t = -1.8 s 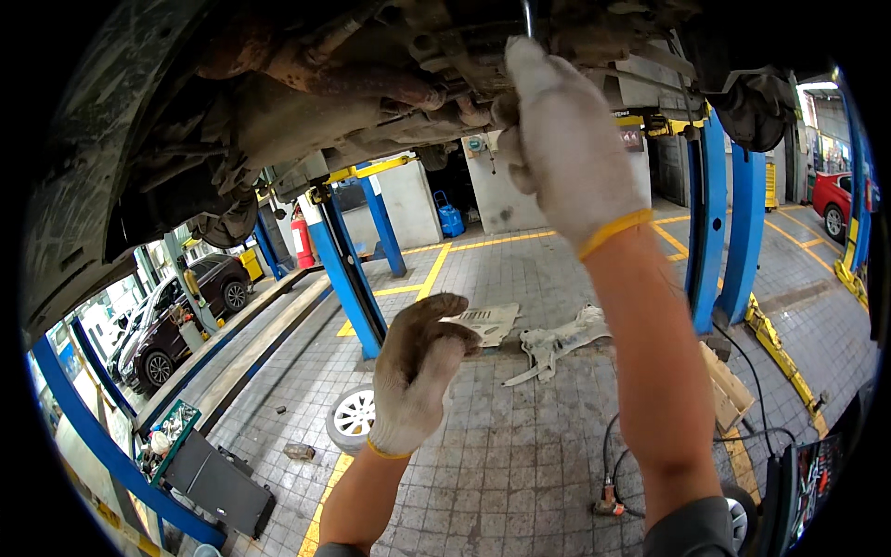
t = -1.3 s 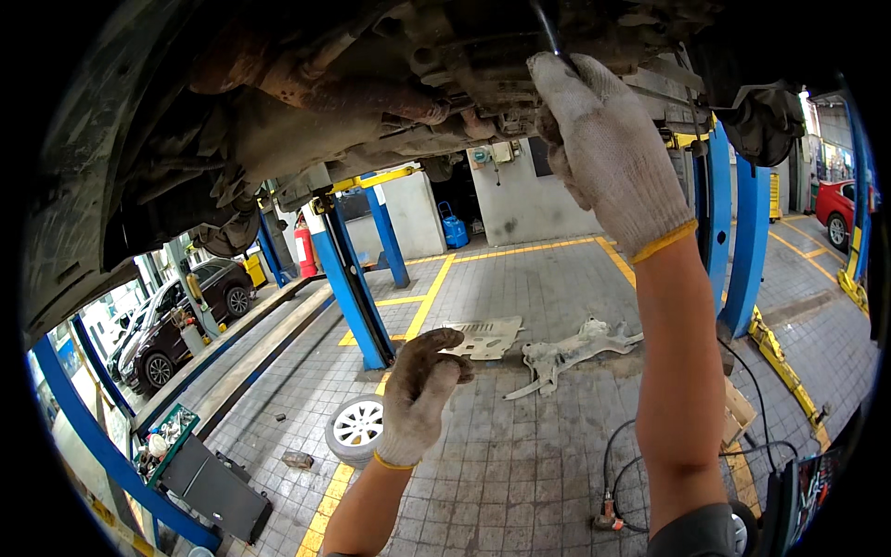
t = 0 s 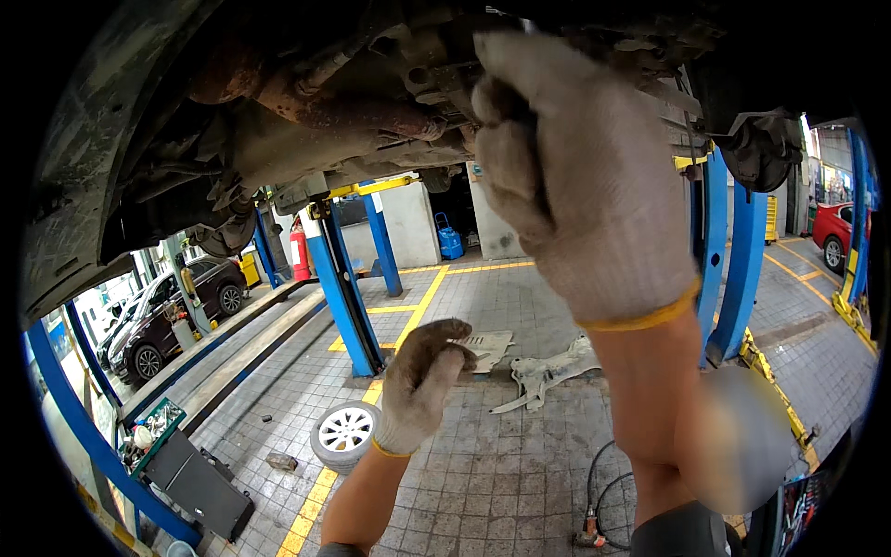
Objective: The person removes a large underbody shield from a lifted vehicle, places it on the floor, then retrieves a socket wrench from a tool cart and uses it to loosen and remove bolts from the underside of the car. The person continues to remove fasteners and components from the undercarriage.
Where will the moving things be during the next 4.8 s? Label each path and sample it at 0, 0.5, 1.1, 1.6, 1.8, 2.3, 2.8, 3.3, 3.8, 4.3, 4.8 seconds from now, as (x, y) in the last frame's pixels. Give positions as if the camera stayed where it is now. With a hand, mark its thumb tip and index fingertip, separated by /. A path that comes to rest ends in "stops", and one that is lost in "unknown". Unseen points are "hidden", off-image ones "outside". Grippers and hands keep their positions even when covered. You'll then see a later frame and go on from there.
ratchet wrench with black handle: (528, 25) (538, 425) (521, 514) outside outside hidden hidden hidden hidden hidden hidden
small chrome socket: hidden hidden (504, 479) outside outside hidden hidden hidden hidden hidden hidden
left hand: (452, 354)/(459, 329) (422, 384)/(431, 366) (483, 439)/(511, 446) outside outside outside unknown
right hand: (510, 95)/(516, 118) (533, 73)/(521, 88) (519, 542)/(524, 535) outside unknown

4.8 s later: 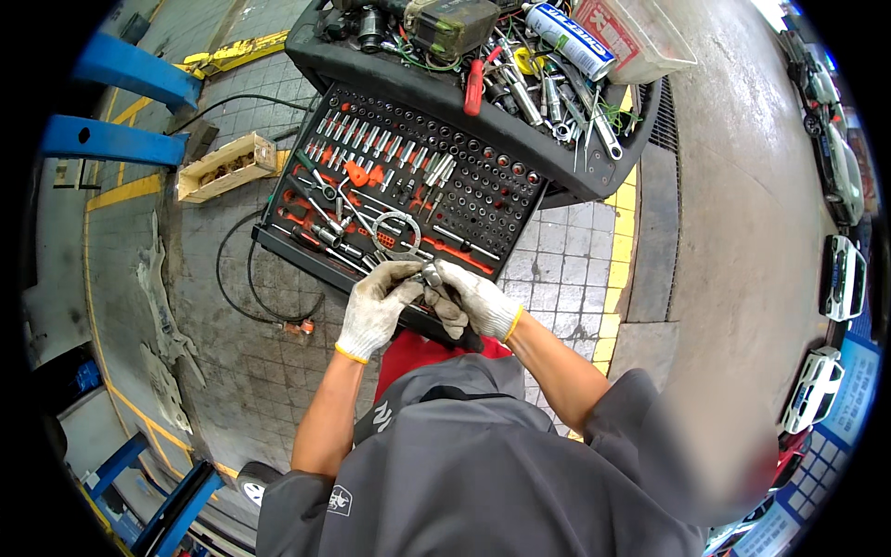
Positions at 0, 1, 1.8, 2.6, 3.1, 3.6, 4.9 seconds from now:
ratchet wrench with black handle: (441, 290) (552, 96) (547, 166) stops
black drawer of sockets: (404, 198) (401, 202) (390, 199) (451, 148) stops
black drawer of wrenches: hidden hidden (341, 280) (370, 247) (360, 250) stops
left hand: (416, 286)/(417, 268) (380, 292)/(364, 295) (399, 279)/(382, 262) (413, 338)/(410, 326) (395, 321)/(395, 314) (377, 312)/(378, 306) (363, 312)/(351, 298)
right hand: (440, 263)/(434, 294) (555, 98)/(556, 78) (451, 268)/(447, 249) (438, 268)/(440, 253) (421, 324)/(437, 314) (420, 340)/(430, 333) (341, 161)/(355, 158)

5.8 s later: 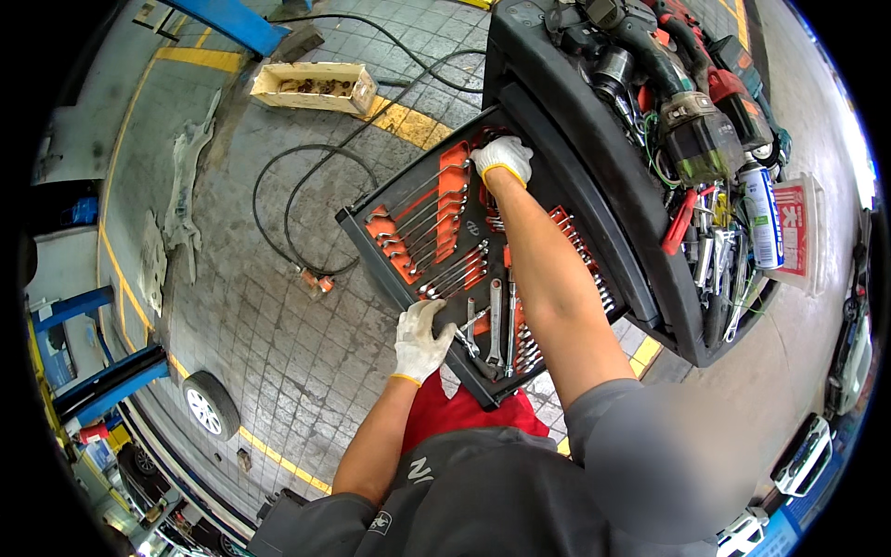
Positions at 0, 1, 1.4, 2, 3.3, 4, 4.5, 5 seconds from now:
hex key set in orange holder: (487, 143) (492, 147) (485, 156) (487, 162) (481, 165) (488, 179) (482, 175) hidden
long steel hex key: hidden hidden hidden hidden (486, 149) (462, 59) (481, 143) (291, 340)
left hand: (451, 327)/(441, 303) (452, 325)/(442, 302) (451, 325)/(441, 303) (441, 283)/(435, 273) (496, 177)/(479, 168) (494, 176)/(476, 168) (466, 161)/(454, 145) (307, 388)/(326, 372)
right hand: (479, 153)/(515, 146) (484, 148)/(494, 152) (487, 146)/(493, 153) (493, 153)/(495, 147) (499, 164)/(506, 152) (488, 9)/outside (534, 107)/(540, 95) (313, 339)/(308, 309)

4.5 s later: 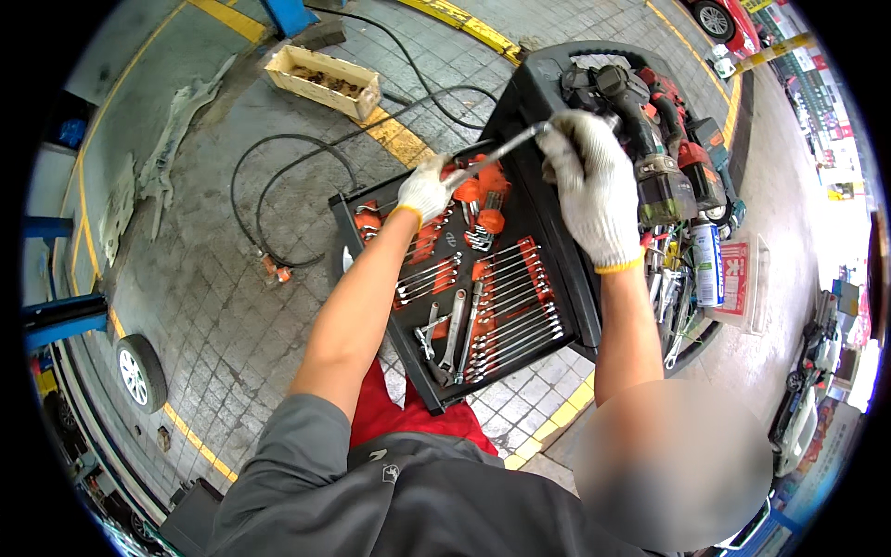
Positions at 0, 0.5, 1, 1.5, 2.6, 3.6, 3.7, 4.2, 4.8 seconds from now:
long steel hex key: (497, 152) (285, 285) (93, 485) hidden hidden hidden hidden hidden hidden
left hand: (459, 177)/(450, 161) (288, 336)/(308, 325) (136, 504)/(126, 492) (218, 520)/(218, 513) (259, 476)/(257, 472) (207, 448)/(208, 444) (126, 475)/(123, 466) unknown
right hand: (543, 134)/(548, 128) (310, 285)/(308, 260) (109, 498)/(108, 485) unknown

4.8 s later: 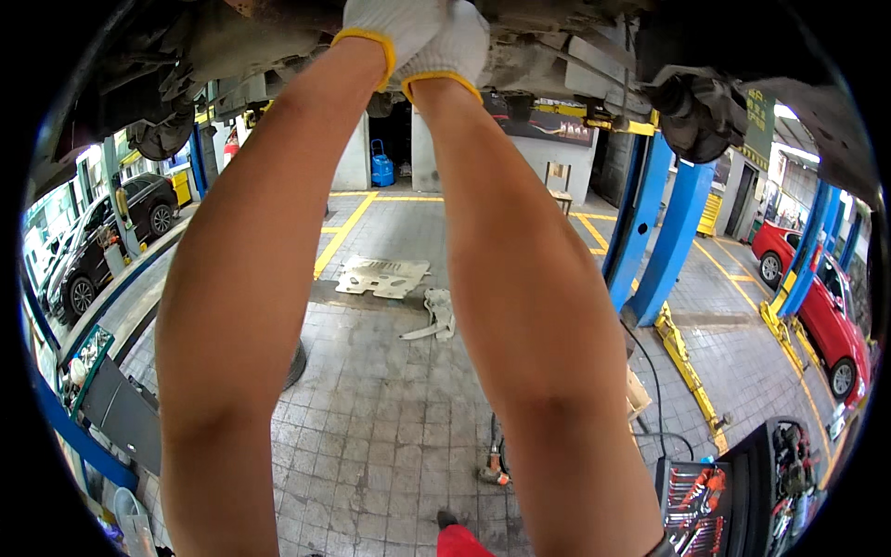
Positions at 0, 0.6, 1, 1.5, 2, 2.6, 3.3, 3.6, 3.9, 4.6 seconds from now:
long steel hex key: hidden hidden hidden outside hidden hidden outside outside (415, 37) (467, 423)
right hand: (398, 14)/(418, 12) (389, 21)/(405, 23) (402, 17)/(413, 27) outside/(425, 19) outside/(405, 22) (384, 21)/(404, 21) (419, 13)/(443, 18) outside/(434, 14) (388, 63)/(387, 87) (463, 433)/(460, 434)

